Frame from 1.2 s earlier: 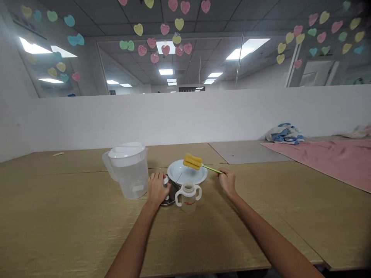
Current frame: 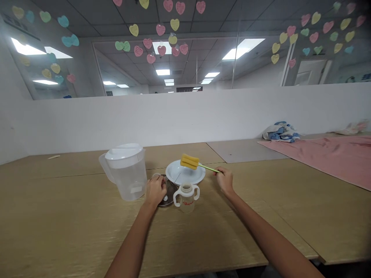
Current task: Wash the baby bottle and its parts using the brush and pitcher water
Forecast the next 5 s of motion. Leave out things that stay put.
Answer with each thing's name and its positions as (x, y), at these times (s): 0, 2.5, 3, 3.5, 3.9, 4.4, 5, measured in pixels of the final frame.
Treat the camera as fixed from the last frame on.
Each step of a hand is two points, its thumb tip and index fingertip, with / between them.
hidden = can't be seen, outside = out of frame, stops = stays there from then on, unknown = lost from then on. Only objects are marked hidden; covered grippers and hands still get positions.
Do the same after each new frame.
yellow sponge brush with green handle: (196, 164) (205, 157) (210, 153) (214, 150) (218, 148) (185, 171) (184, 175)
clear baby bottle: (187, 199) (187, 199) (187, 199) (190, 201) (180, 177) (163, 171) (158, 170)
white two-handled bottle ring: (187, 192) (187, 192) (187, 192) (192, 199) (183, 175) (168, 168) (169, 167)
right hand: (218, 175)/(213, 176) (223, 172)/(218, 172) (223, 172)/(220, 172) unknown

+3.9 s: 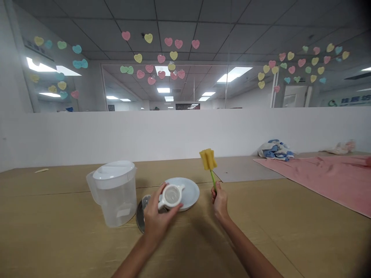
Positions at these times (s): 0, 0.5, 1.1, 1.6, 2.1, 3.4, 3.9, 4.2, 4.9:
yellow sponge brush with green handle: (210, 167) (176, 191) (175, 196) (174, 199) (174, 195) (176, 198) (177, 197) (176, 199) (178, 195)
clear baby bottle: (170, 198) (153, 191) (148, 190) (152, 189) (153, 191) (157, 193) (158, 193) (157, 196) (151, 192)
white two-handled bottle ring: (172, 198) (159, 188) (160, 187) (168, 195) (170, 194) (172, 195) (173, 194) (173, 199) (167, 194)
left hand: (178, 203)/(166, 186) (158, 196)/(155, 183) (156, 197)/(161, 186) (162, 200)/(169, 191) (157, 196)/(165, 186) (164, 199)/(174, 197) (163, 199)/(174, 196) (167, 202)/(174, 193) (160, 195)/(165, 187)
right hand: (217, 181)/(216, 195) (195, 197)/(198, 202) (193, 205)/(198, 208) (190, 206)/(195, 211) (196, 202)/(202, 209) (196, 204)/(199, 209) (196, 204)/(198, 210) (194, 205)/(199, 211) (204, 198)/(210, 208)

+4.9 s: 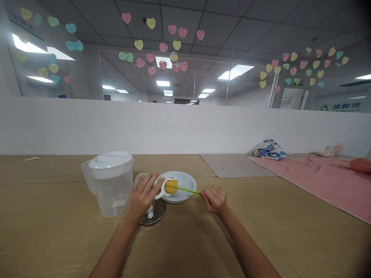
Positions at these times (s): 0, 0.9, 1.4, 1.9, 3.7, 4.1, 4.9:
yellow sponge brush with green handle: (176, 188) (184, 190) (197, 169) hidden (204, 190) stops
clear baby bottle: (149, 184) (149, 184) (146, 180) (144, 182) (182, 213) (181, 218) (181, 218)
white two-handled bottle ring: (165, 187) (166, 190) (162, 194) (160, 189) (182, 208) stops
thin wire straw brush: hidden hidden (174, 190) (174, 190) (174, 190) (174, 190) (177, 176)
left hand: (158, 187)/(164, 179) (158, 188)/(163, 179) (153, 181)/(147, 169) (146, 179)/(138, 167) (180, 211)/(176, 187) (153, 194)/(154, 198) (152, 194)/(152, 190)
right hand: (203, 191)/(208, 201) (213, 185)/(215, 197) (218, 178)/(216, 187) unknown

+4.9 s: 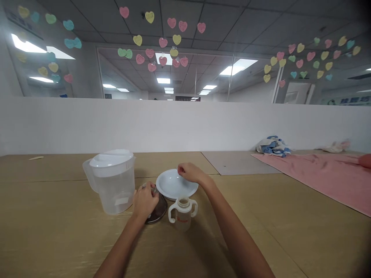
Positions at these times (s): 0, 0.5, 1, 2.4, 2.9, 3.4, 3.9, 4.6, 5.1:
clear bottle nipple with straw: hidden (147, 178) (166, 187) (170, 189) (169, 190) (169, 190) (170, 191) stops
thin wire straw brush: (178, 175) (196, 146) hidden (169, 183) (168, 186) hidden hidden hidden hidden
left hand: (154, 192)/(154, 188) (149, 182)/(151, 181) (166, 189)/(170, 187) (171, 190)/(173, 195) stops
right hand: (183, 174)/(179, 176) (195, 155)/(193, 158) (181, 163)/(182, 163) (176, 181)/(173, 185) (172, 189)/(172, 190) (171, 187)/(170, 189) (163, 184)/(171, 194) (166, 188)/(163, 182) (164, 191)/(162, 184)

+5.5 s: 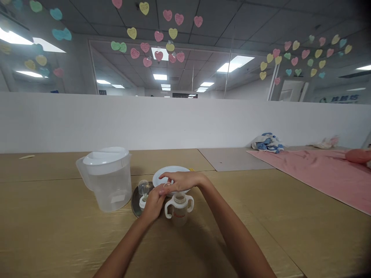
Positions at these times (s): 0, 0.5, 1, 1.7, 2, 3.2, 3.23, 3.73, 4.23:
clear bottle nipple with straw: (169, 188) (170, 188) (165, 185) (165, 184) (165, 183) (164, 178) (164, 175) (176, 178) hidden
thin wire straw brush: hidden hidden hidden (163, 174) (167, 151) hidden hidden (168, 185) (168, 185)
left hand: (168, 188)/(172, 188) (170, 188)/(174, 189) (166, 185)/(170, 185) (166, 186)/(171, 187) (171, 189)/(174, 192) (162, 184)/(164, 181) (160, 183)/(161, 179) (144, 191)/(149, 186) (144, 195)/(149, 191)
right hand: (161, 194)/(157, 179) (166, 189)/(162, 178) (166, 184)/(167, 183) (163, 165)/(160, 169) (181, 143)/(179, 145) (164, 185)/(161, 178) (163, 182)/(161, 176) (179, 184)/(174, 177) (178, 190)/(176, 190)

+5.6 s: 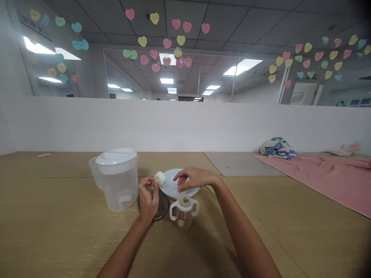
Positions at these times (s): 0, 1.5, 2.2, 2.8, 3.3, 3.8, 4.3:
left hand: (156, 184)/(151, 184) (161, 183)/(161, 181) (162, 182)/(163, 181) (160, 182)/(161, 180) (162, 183)/(162, 184) (163, 183)/(161, 178) (162, 182)/(159, 180)
right hand: (179, 193)/(173, 181) (167, 181)/(162, 182) (166, 182)/(163, 180) (164, 181)/(161, 180) (167, 183)/(162, 181) (169, 183)/(164, 181) (166, 184)/(163, 178)

